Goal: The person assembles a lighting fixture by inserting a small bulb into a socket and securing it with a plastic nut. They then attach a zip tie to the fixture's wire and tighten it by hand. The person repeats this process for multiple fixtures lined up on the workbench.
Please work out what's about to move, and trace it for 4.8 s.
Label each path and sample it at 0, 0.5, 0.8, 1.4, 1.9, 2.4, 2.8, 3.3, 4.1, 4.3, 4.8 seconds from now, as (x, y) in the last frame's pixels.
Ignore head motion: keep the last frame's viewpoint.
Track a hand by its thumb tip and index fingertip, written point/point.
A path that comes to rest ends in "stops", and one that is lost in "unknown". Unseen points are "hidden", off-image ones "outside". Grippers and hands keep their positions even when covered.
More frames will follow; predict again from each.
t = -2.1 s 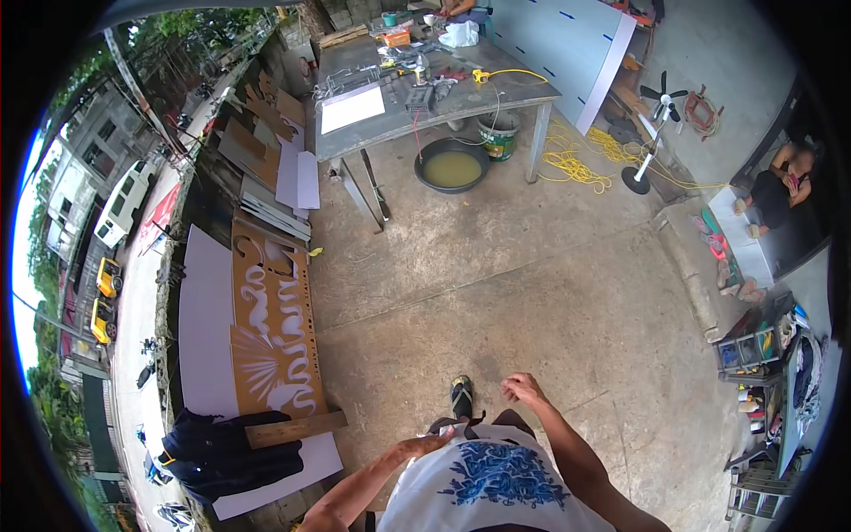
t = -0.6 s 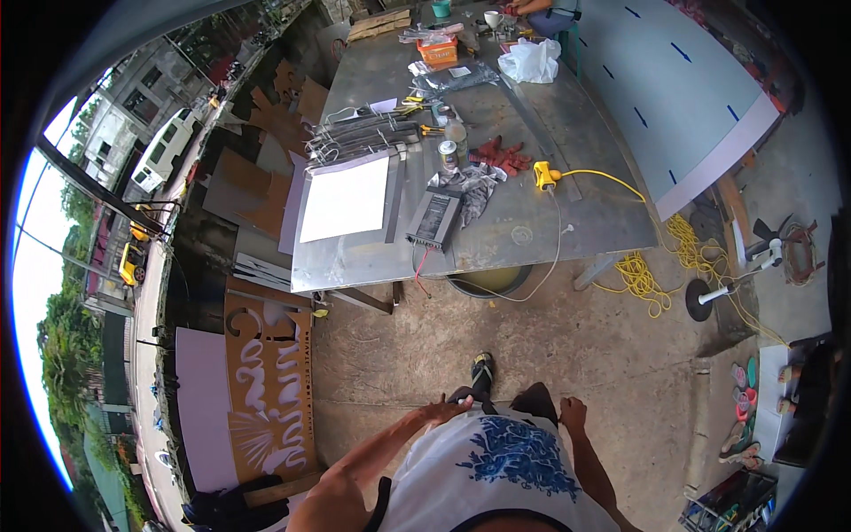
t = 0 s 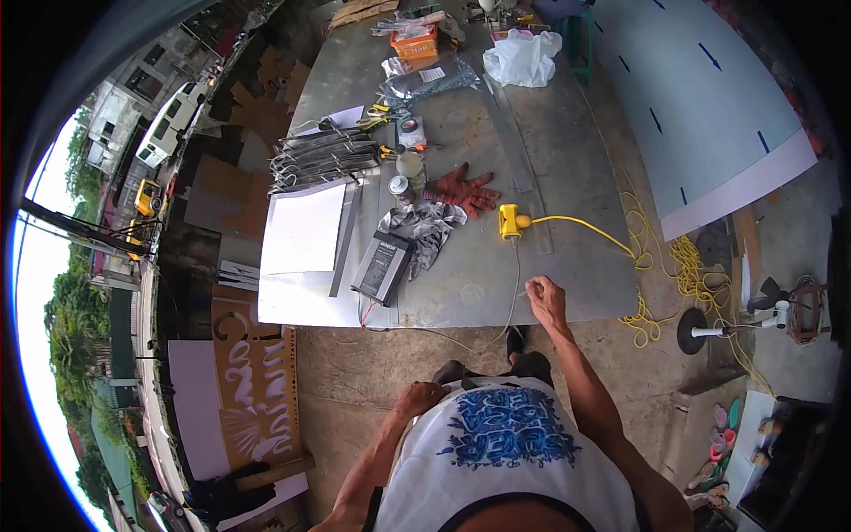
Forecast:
black and gray power supply with cord: (382, 267) (382, 267) (382, 267) (382, 267) (382, 267) (382, 267) (382, 267) (390, 264) (384, 291) (390, 301) (454, 322)
left hand: (449, 389)/(444, 389) (471, 313)/(462, 304) (509, 227)/(484, 210) (515, 230)/(484, 211) (515, 231)/(474, 208) (500, 254)/(492, 248) (487, 341)/(491, 337) (422, 292)/(402, 267) (402, 306)/(347, 265) (414, 317)/(354, 278) (479, 346)/(421, 307)
right hand: (526, 283)/(531, 283) (510, 252)/(523, 254) (508, 251)/(521, 252) (510, 250)/(520, 255) (509, 266)/(515, 272) (503, 276)/(510, 289) (510, 202)/(511, 218) (561, 111)/(559, 123) (527, 313)/(521, 321) (525, 333)/(517, 344) (517, 372)/(511, 370)

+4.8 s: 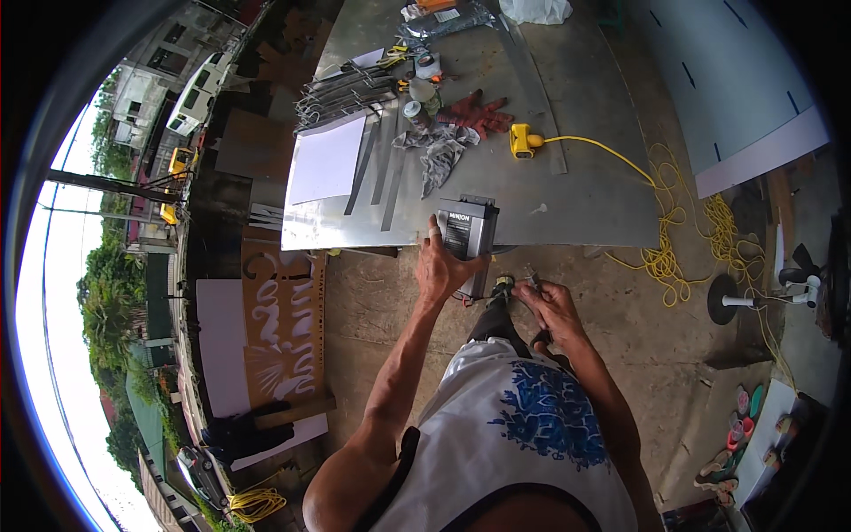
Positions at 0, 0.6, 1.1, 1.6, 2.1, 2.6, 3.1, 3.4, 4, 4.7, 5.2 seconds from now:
black and gray power supply with cord: (465, 242) (571, 258) (709, 350) hidden hidden hidden hidden hidden hidden hidden hidden
left hand: (484, 260)/(426, 218) (584, 293)/(542, 229) (609, 248)/(595, 241) (575, 252)/(572, 243) (561, 266)/(560, 257) (617, 223)/(611, 220) (721, 162)/(717, 157) (725, 154)/(721, 150) (719, 156)/(714, 154) (719, 184)/(713, 183) (713, 192)/(706, 193)
right hand: (522, 289)/(518, 289) (557, 310)/(575, 308) (713, 395)/(704, 379) unknown

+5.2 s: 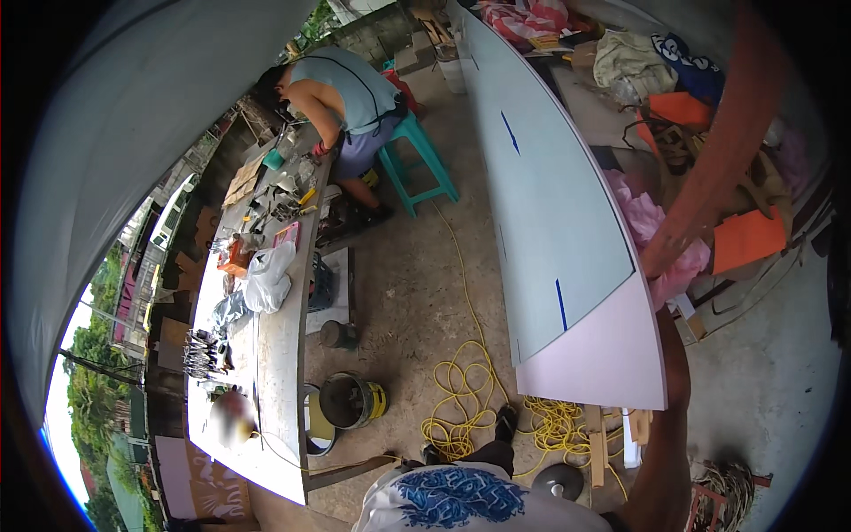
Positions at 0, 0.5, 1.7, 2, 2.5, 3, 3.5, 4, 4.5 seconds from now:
left hand: (400, 459)/(396, 457) (393, 473)/(390, 473) (371, 499)/(374, 497) (363, 520)/(369, 523) (316, 518)/(321, 515) outside outside (229, 507)/(233, 508) (215, 481)/(218, 482)
right hand: (675, 342)/(680, 341) (663, 313)/(667, 312) (663, 337)/(667, 336) (650, 352)/(651, 351) (479, 385)/(479, 388) (374, 485)/(374, 488) (297, 518)/(303, 519) (257, 497)/(260, 499) (237, 477)/(240, 479)

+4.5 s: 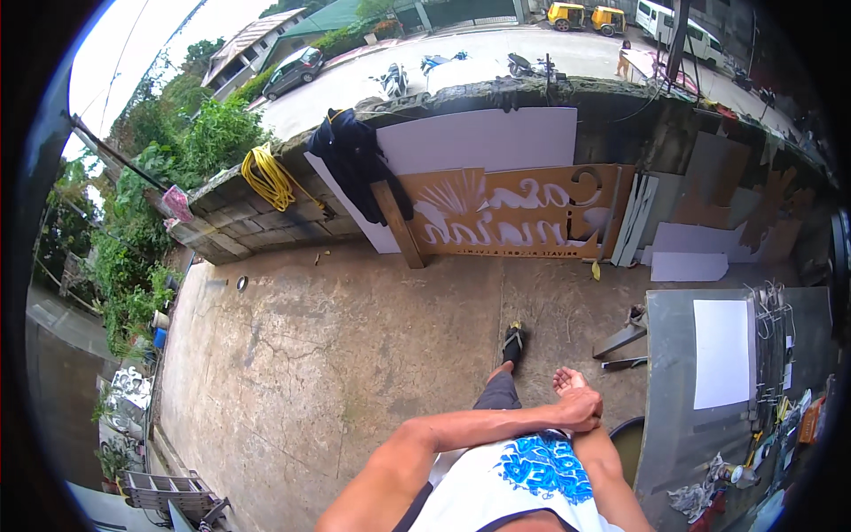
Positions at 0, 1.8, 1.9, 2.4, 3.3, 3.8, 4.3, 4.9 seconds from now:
long narrow black fixture with wire: hidden (786, 336) (786, 336) (786, 336) (783, 347) (776, 350) (787, 351) (787, 351)
left hand: (594, 419)/(587, 410) (714, 253)/(713, 256) (733, 249)/(732, 254) (779, 279)/(776, 284) (778, 369)/(775, 377) (778, 371)/(776, 381) (779, 354)/(779, 368) (780, 346)/(784, 366)
right hand: (567, 361)/(562, 361) (703, 238)/(700, 242) (717, 247)/(714, 251) (773, 293)/(769, 296) (784, 333)/(779, 340) (778, 340)/(777, 349) (787, 345)/(787, 351) (780, 337)/(781, 344)

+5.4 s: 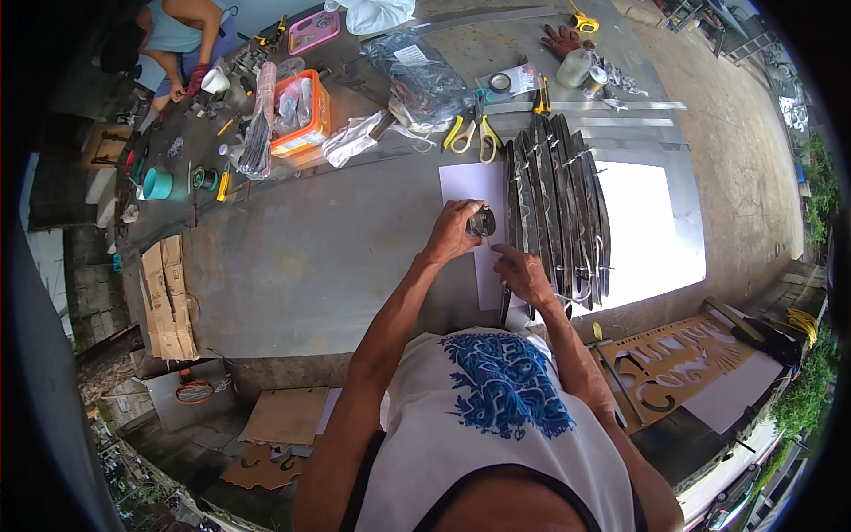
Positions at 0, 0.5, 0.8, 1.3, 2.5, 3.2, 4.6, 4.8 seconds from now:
small round black fixture with white wire: (481, 222) (485, 215) (485, 215) (478, 216) (487, 240) (475, 234) (382, 211) (382, 211)
left hand: (480, 239)/(484, 201) (467, 234)/(466, 226) (462, 223)/(463, 203) (479, 204)/(483, 200) (481, 231)/(488, 219) (467, 230)/(467, 216) (418, 229)/(413, 219) (487, 252)/(480, 238)
right hand: (502, 266)/(495, 250) (487, 267)/(483, 249) (498, 262)/(493, 245) (519, 219)/(516, 202) (500, 242)/(500, 237) (541, 279)/(539, 273) (592, 262)/(590, 255) (589, 271)/(586, 264)

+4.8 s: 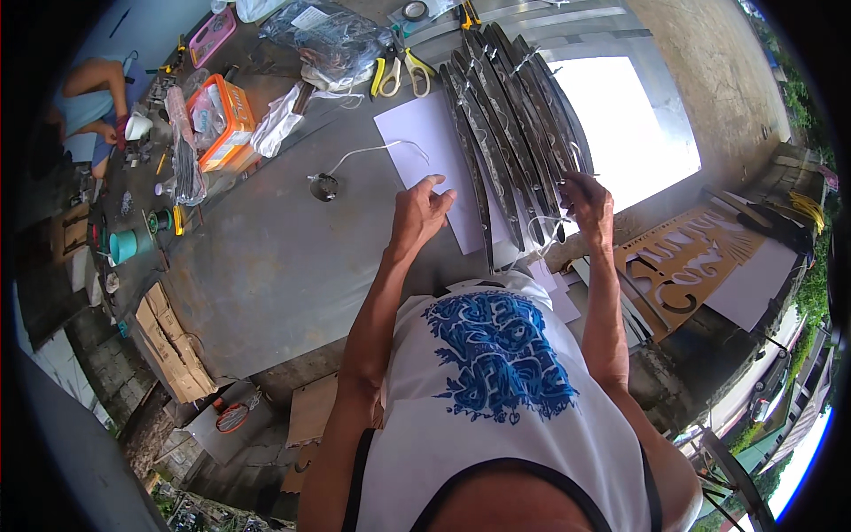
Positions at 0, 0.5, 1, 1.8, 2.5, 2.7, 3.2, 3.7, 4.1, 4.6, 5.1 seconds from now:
left hand: (450, 192)/(439, 179) (476, 180)/(459, 169) (473, 234)/(473, 224) (492, 242)/(486, 225) (484, 247)/(487, 230) (485, 255)/(491, 239) (480, 258)/(485, 239) (488, 262)/(493, 246) stops
right hand: (569, 183)/(564, 176) (511, 273)/(509, 267) (491, 286)/(504, 268) (497, 241)/(500, 233) (509, 269)/(511, 254) (518, 281)/(518, 263) (517, 286)/(516, 270) (514, 285)/(513, 268) (508, 277)/(505, 267) (512, 270)/(509, 270) (512, 269)/(509, 266)

